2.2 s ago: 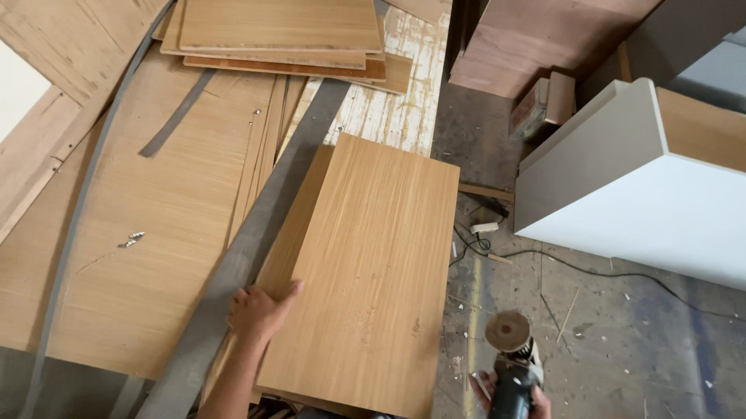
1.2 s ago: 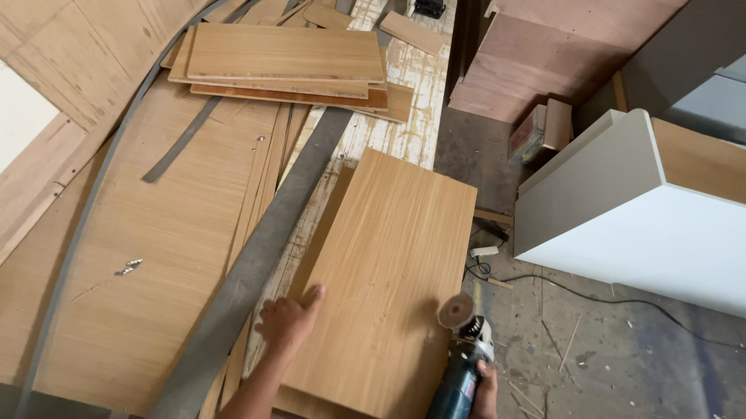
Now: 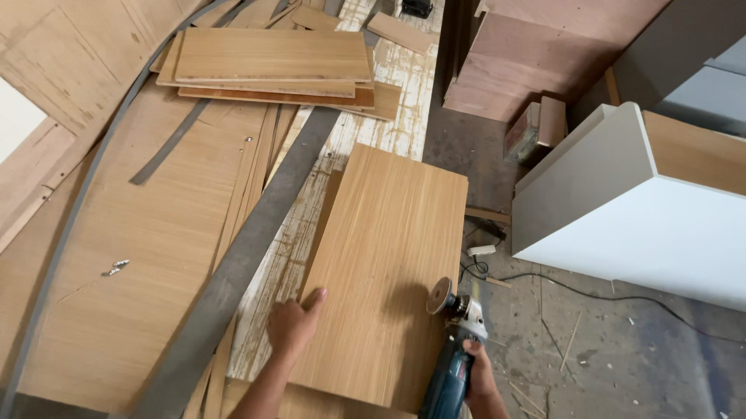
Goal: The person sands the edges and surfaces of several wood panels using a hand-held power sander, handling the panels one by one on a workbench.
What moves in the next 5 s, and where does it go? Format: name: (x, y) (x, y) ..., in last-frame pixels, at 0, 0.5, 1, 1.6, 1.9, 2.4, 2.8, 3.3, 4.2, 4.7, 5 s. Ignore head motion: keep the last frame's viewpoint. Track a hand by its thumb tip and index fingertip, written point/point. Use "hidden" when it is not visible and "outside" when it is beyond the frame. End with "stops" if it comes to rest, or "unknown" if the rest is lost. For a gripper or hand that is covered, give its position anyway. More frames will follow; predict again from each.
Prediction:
teal hand-held power sander: (455, 355) (439, 360) (441, 368) (430, 362) (421, 368) (441, 376) outside outside outside outside outside
oak-grain wood panel with scuff marks: (379, 274) (369, 274) (371, 281) (363, 272) (347, 282) (381, 282) stops
oak-grain wood panel: hidden hidden (368, 287) (369, 285) (355, 293) (306, 245) (287, 269) stops
left hand: (323, 296)/(306, 330) (311, 298)/(292, 328) (312, 330)/(284, 327) (309, 307)/(274, 298) (293, 327)/(262, 325) (320, 320)/(293, 304) (414, 374)/(398, 360) outside outside outside outside
right hand: (466, 349)/(451, 348) (453, 358)/(439, 354) (453, 361)/(439, 354) (439, 344)/(435, 343) (430, 349)/(427, 341) (450, 361)/(448, 355) (546, 407)/(520, 391) outside outside outside outside

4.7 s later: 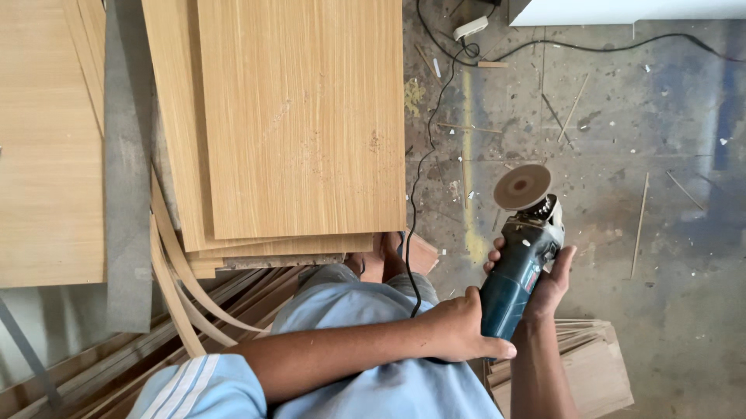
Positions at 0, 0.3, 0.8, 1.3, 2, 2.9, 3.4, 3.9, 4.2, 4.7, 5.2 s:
teal hand-held power sander: (516, 270) (532, 292) (495, 308) (507, 323) (470, 319) (455, 247) (461, 266) (457, 274) (458, 218) (457, 114) (454, 62)
oak-grain wood panel with scuff marks: (303, 87) (303, 87) (301, 96) (303, 107) (301, 108) (298, 95) stops
left hand: (515, 363)/(476, 318) (423, 248)/(425, 240) (407, 231)/(391, 242) (422, 244)/(404, 229) (354, 130)/(333, 95) (348, 132)/(327, 97) (347, 135)/(325, 96) (348, 135)/(325, 95) (350, 138)/(329, 100) (352, 142)/(333, 103) (356, 142)/(335, 103)
right hand: (576, 256)/(507, 241) (590, 261)/(527, 253) (516, 262)/(473, 277) (536, 279)/(488, 290) (478, 270)/(445, 289) (462, 187)/(433, 222) (466, 208)/(437, 241) (462, 218)/(435, 251) (463, 160)/(436, 194) (466, 54)/(435, 95) (461, 1)/(435, 39)

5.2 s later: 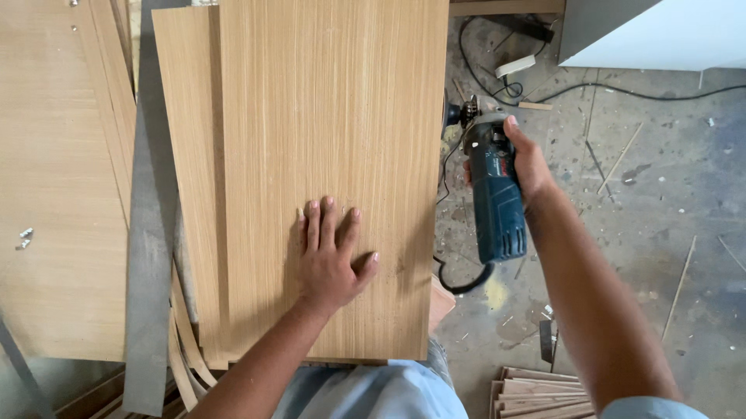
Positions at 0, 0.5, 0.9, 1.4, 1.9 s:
teal hand-held power sander: (493, 186) (503, 312) (484, 289) (489, 228) (499, 152)
left hand: (377, 261)/(359, 216) (388, 51)/(362, 21) (393, 4)/(377, 13) (396, 5)/(378, 13) (397, 9)/(379, 13)
right hand: (509, 127)/(475, 155) (527, 278)/(479, 292) (511, 277)/(470, 289) (509, 194)/(464, 223) (514, 81)/(473, 124)

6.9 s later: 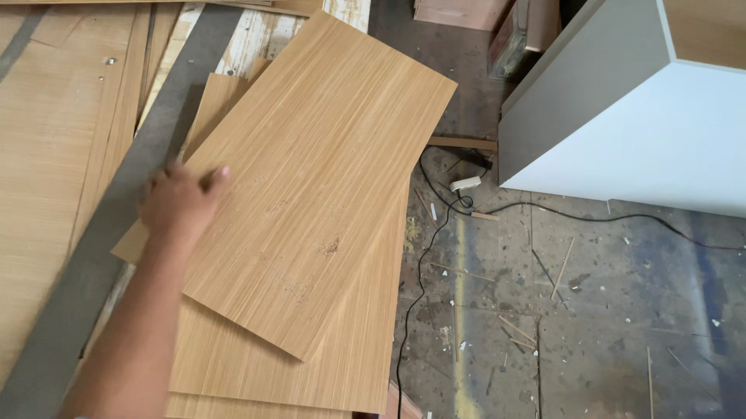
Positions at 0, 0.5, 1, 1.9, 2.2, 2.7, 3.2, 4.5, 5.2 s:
teal hand-held power sander: hidden hidden outside outside (452, 357) outside (462, 265) (462, 230) outside
oak-grain wood panel with scuff marks: (297, 186) (259, 219) (248, 207) stops
oak-grain wood panel: (326, 326) (380, 246) (378, 236) stops
left hand: (222, 173)/(176, 178) (149, 257)/(113, 281) (383, 271)/(344, 220) (349, 268)/(342, 221) (346, 275)/(344, 228) (346, 278)/(345, 228) (351, 288)/(350, 237) (352, 288)/(344, 234) (340, 277)/(342, 225)

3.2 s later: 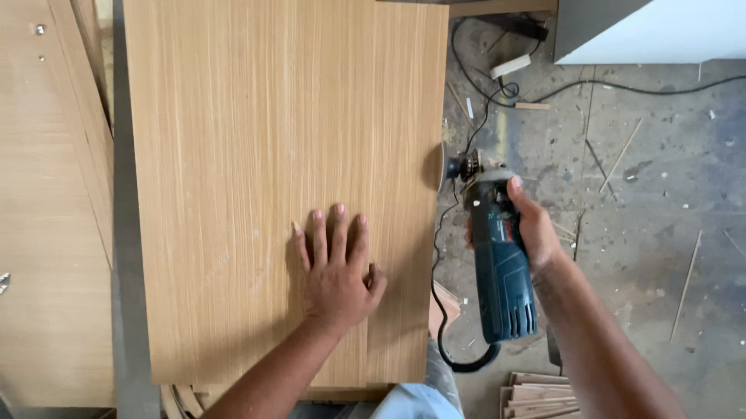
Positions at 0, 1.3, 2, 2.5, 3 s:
teal hand-held power sander: (498, 250) (499, 204) outside outside outside
oak-grain wood panel with scuff marks: (254, 186) (254, 186) (254, 186) (246, 197) (175, 178)
oak-grain wood panel: (406, 196) (406, 196) (406, 196) (401, 185) (335, 142)
left hand: (374, 276)/(367, 225) (376, 277)/(360, 221) (362, 265)/(356, 214) (447, 250)/(401, 188) (373, 208)/(343, 167)
right hand: (512, 181)/(475, 213) (519, 135)/(477, 167) (476, 373)/(459, 380) (529, 403)/(486, 411) outside

